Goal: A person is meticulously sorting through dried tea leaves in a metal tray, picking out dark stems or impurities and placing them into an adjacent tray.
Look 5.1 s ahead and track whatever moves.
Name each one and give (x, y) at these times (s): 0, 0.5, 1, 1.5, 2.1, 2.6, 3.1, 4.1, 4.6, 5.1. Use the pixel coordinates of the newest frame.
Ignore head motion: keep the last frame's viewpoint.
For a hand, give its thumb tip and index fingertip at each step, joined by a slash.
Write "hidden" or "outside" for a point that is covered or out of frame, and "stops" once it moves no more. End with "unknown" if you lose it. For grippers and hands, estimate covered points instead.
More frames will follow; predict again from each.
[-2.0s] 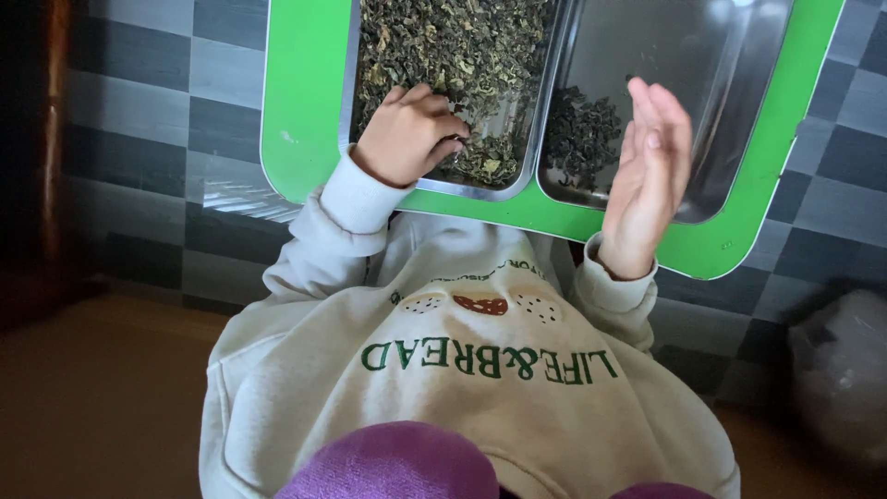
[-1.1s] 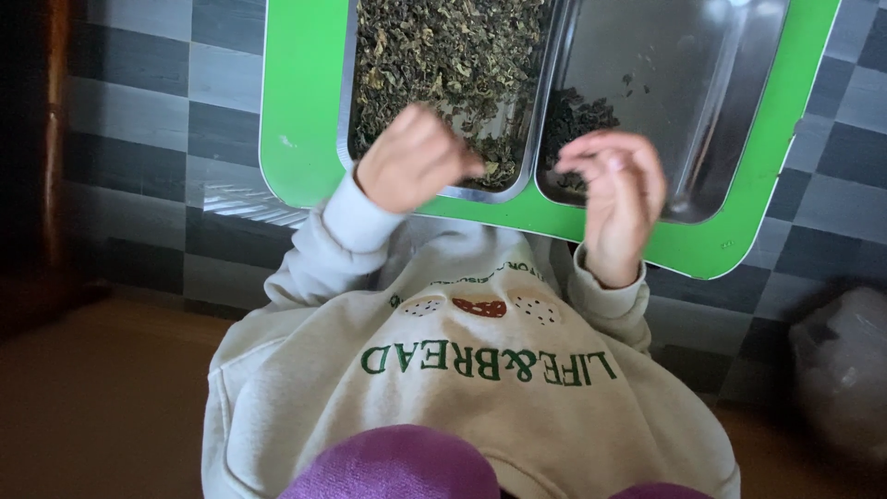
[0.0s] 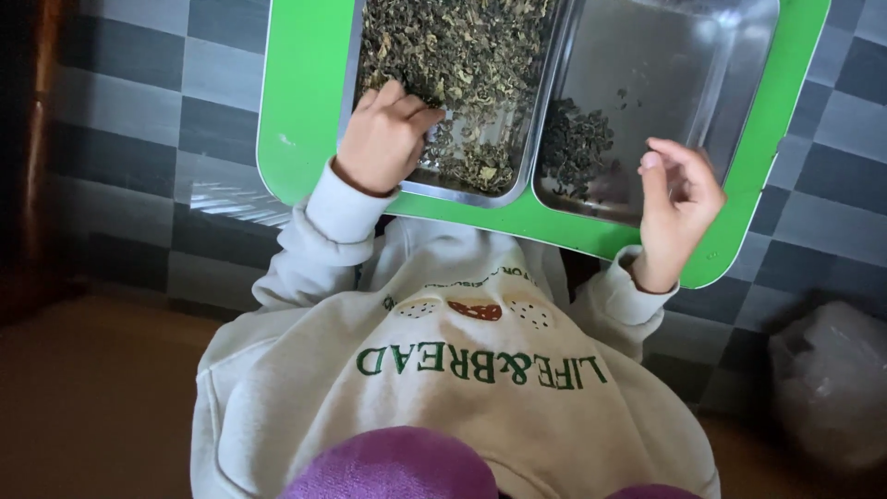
small dried tea leaf: hidden hidden hidden hidden hidden (486, 155) (507, 182) hidden hidden hidden
left hand: (419, 114)/(443, 111) (417, 132)/(451, 122) (438, 127)/(466, 126) (465, 137)/(460, 129) (463, 133)/(461, 138) (483, 163)/(476, 174) (508, 190)/(510, 188) (403, 132)/(396, 129) (441, 140)/(442, 136) (407, 148)/(406, 139)
right hand: (651, 153)/(651, 144) (634, 155)/(630, 148) (624, 157)/(624, 153) (621, 157)/(620, 154) (617, 158)/(616, 155) (605, 159)/(599, 151) (506, 184)/(508, 180) (607, 157)/(595, 151) stops

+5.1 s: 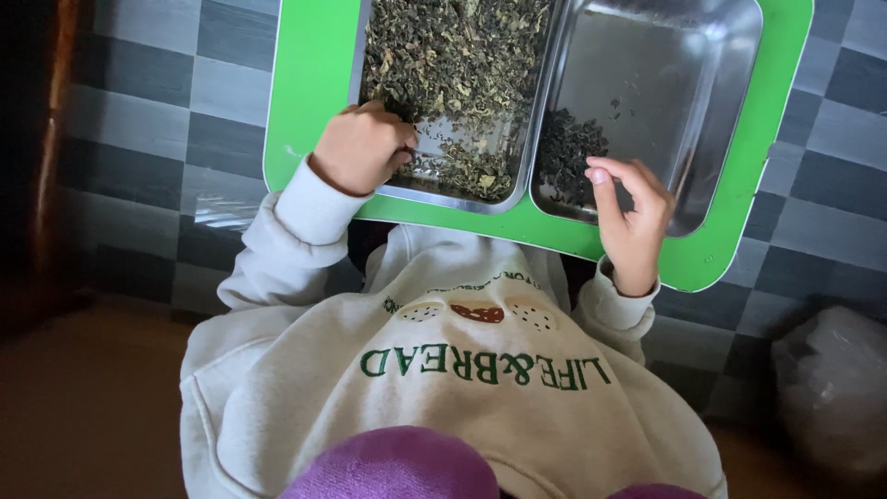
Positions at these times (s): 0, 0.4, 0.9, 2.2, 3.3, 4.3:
left hand: (406, 157)/(405, 148) (397, 155)/(406, 136) (404, 161)/(404, 149) (386, 136)/(387, 132) (410, 153)/(399, 149) (412, 160)/(405, 150)
right hand: (598, 166)/(586, 161) (601, 165)/(590, 162) (600, 166)/(589, 163) (509, 177)/(507, 172) (421, 159)/(423, 152) (481, 139)/(476, 130)

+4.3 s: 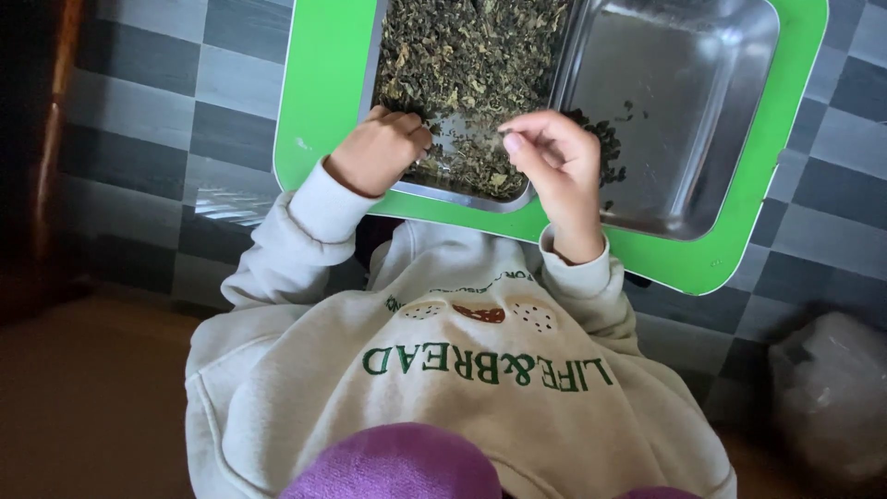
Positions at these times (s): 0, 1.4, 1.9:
left hand: (427, 157)/(420, 147) (588, 147)/(598, 135) (408, 130)/(409, 102)
right hand: (505, 138)/(500, 129) (691, 181)/(670, 177) (678, 185)/(658, 182)

